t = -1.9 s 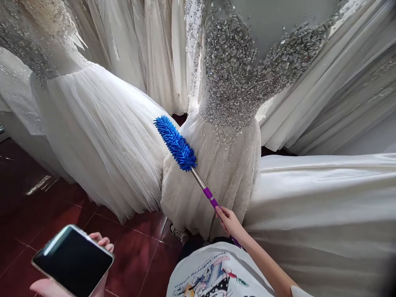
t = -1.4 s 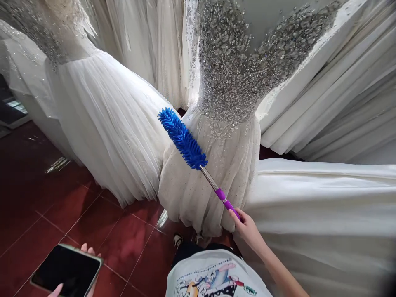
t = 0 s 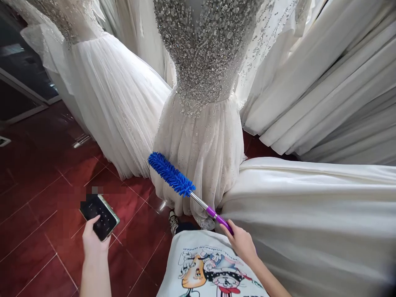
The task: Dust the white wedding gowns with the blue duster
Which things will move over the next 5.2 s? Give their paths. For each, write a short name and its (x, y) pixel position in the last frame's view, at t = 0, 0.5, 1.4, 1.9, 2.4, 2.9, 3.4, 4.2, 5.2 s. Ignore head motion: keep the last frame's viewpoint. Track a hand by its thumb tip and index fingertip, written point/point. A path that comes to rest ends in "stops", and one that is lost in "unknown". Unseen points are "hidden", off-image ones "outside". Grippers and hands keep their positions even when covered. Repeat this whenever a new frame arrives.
blue duster with purple handle: (192, 195) (182, 108) (167, 175) (196, 171) (195, 206) (216, 143) (220, 198) (199, 136) (190, 177)
black smartphone: (100, 216) (69, 201) (79, 189) (103, 215) (100, 208) (120, 215) (151, 244) (121, 188) (109, 184)
left hand: (100, 214)/(102, 210) (67, 201)/(71, 196) (74, 187)/(80, 185) (93, 214)/(101, 207) (93, 207)/(102, 203) (123, 219)/(119, 209) (129, 246)/(143, 234) (108, 182)/(116, 178) (106, 178)/(108, 176)
right hand: (224, 224)/(225, 226) (204, 177)/(205, 180) (182, 202)/(186, 206) (221, 211)/(226, 212) (217, 234)/(220, 235) (247, 207)/(249, 209) (248, 219)/(251, 219) (223, 180)/(227, 181) (210, 200)/(214, 202)

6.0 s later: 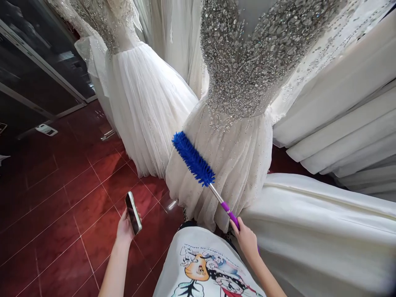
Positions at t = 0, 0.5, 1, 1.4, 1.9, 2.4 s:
blue duster with purple handle: (210, 186) (211, 202) (232, 197) (228, 225) (240, 172) (251, 225)
black smartphone: (138, 204) (143, 217) (162, 244) (154, 255) (176, 267) (207, 282)
right hand: (233, 222)/(236, 221) (237, 232)/(241, 232) (264, 236)/(268, 235) (261, 266)/(264, 264) (297, 256)/(305, 260) (290, 254)/(293, 253)

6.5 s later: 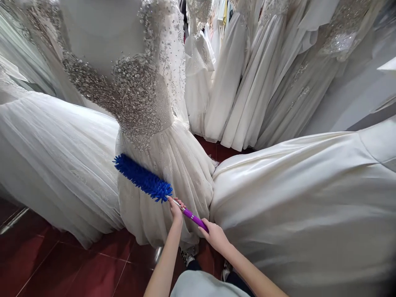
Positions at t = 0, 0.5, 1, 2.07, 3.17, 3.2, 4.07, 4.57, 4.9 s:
blue duster with purple handle: (163, 194) (188, 251) (209, 217) (219, 206) (218, 200) (218, 199) (221, 198) (255, 181) (244, 223)
left hand: (168, 197)/(176, 200) (193, 245)/(201, 246) (214, 216)/(221, 220) unknown
right hand: (200, 228)/(200, 225) (239, 260)/(237, 254) (254, 248)/(251, 246) (220, 221)/(219, 230) (216, 213)/(215, 221) (216, 213)/(215, 222) (221, 205)/(217, 210) (243, 210)/(234, 217) (253, 241)/(253, 255)

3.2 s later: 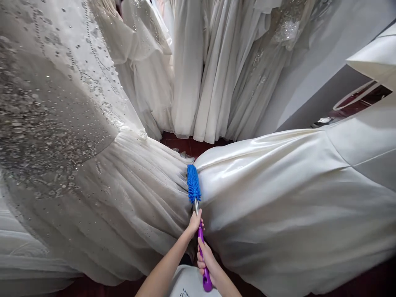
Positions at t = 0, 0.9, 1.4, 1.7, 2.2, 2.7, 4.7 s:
blue duster with purple handle: (197, 214) (200, 215) (234, 193) (228, 235) (250, 200) (227, 270) outside
left hand: (201, 207)/(200, 214) (206, 198)/(205, 207) (236, 196)/(234, 203) (227, 223)/(227, 227) (254, 210)/(256, 211) (223, 246)/(227, 259) outside
right hand: (198, 235)/(198, 248) (201, 226)/(197, 237) (227, 237)/(218, 244) (240, 258)/(242, 276) (268, 278)/(266, 279) outside outside

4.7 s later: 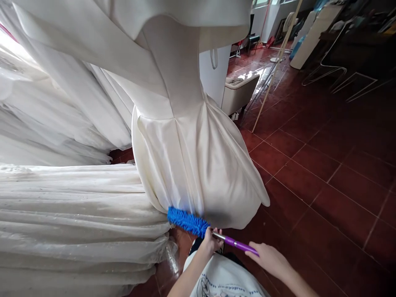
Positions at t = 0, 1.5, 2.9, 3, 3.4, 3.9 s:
blue duster with purple handle: (212, 233) (227, 186) (296, 218) (295, 224) (266, 167) (275, 186)
left hand: (210, 220)/(211, 224) (227, 186)/(233, 188) unknown
right hand: (245, 247)/(247, 250) (280, 206)/(272, 203) (327, 202)/(314, 200) (328, 201)/(314, 197) (313, 162)/(304, 165) (307, 169)/(307, 173)

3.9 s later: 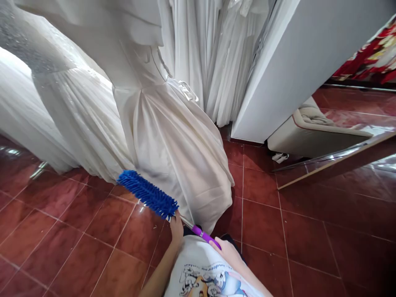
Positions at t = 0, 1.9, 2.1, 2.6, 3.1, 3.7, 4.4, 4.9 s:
blue duster with purple handle: (171, 212) (226, 205) (226, 192) (247, 162) (268, 126) (221, 132) (240, 110) (213, 112)
left hand: (178, 210)/(183, 217) (222, 198)/(227, 203) (226, 180)/(232, 186) (257, 152)/(257, 156) (283, 127)/(284, 130) (224, 131)/(219, 131) (236, 111)/(233, 111) (206, 107)/(205, 108)
right hand: (212, 241)/(214, 247) (255, 190)/(253, 190) (259, 171)/(255, 172) (278, 157)/(275, 158) (274, 157)/(282, 159) (244, 158)/(250, 156) (250, 112)/(253, 118) (224, 116)/(228, 119)

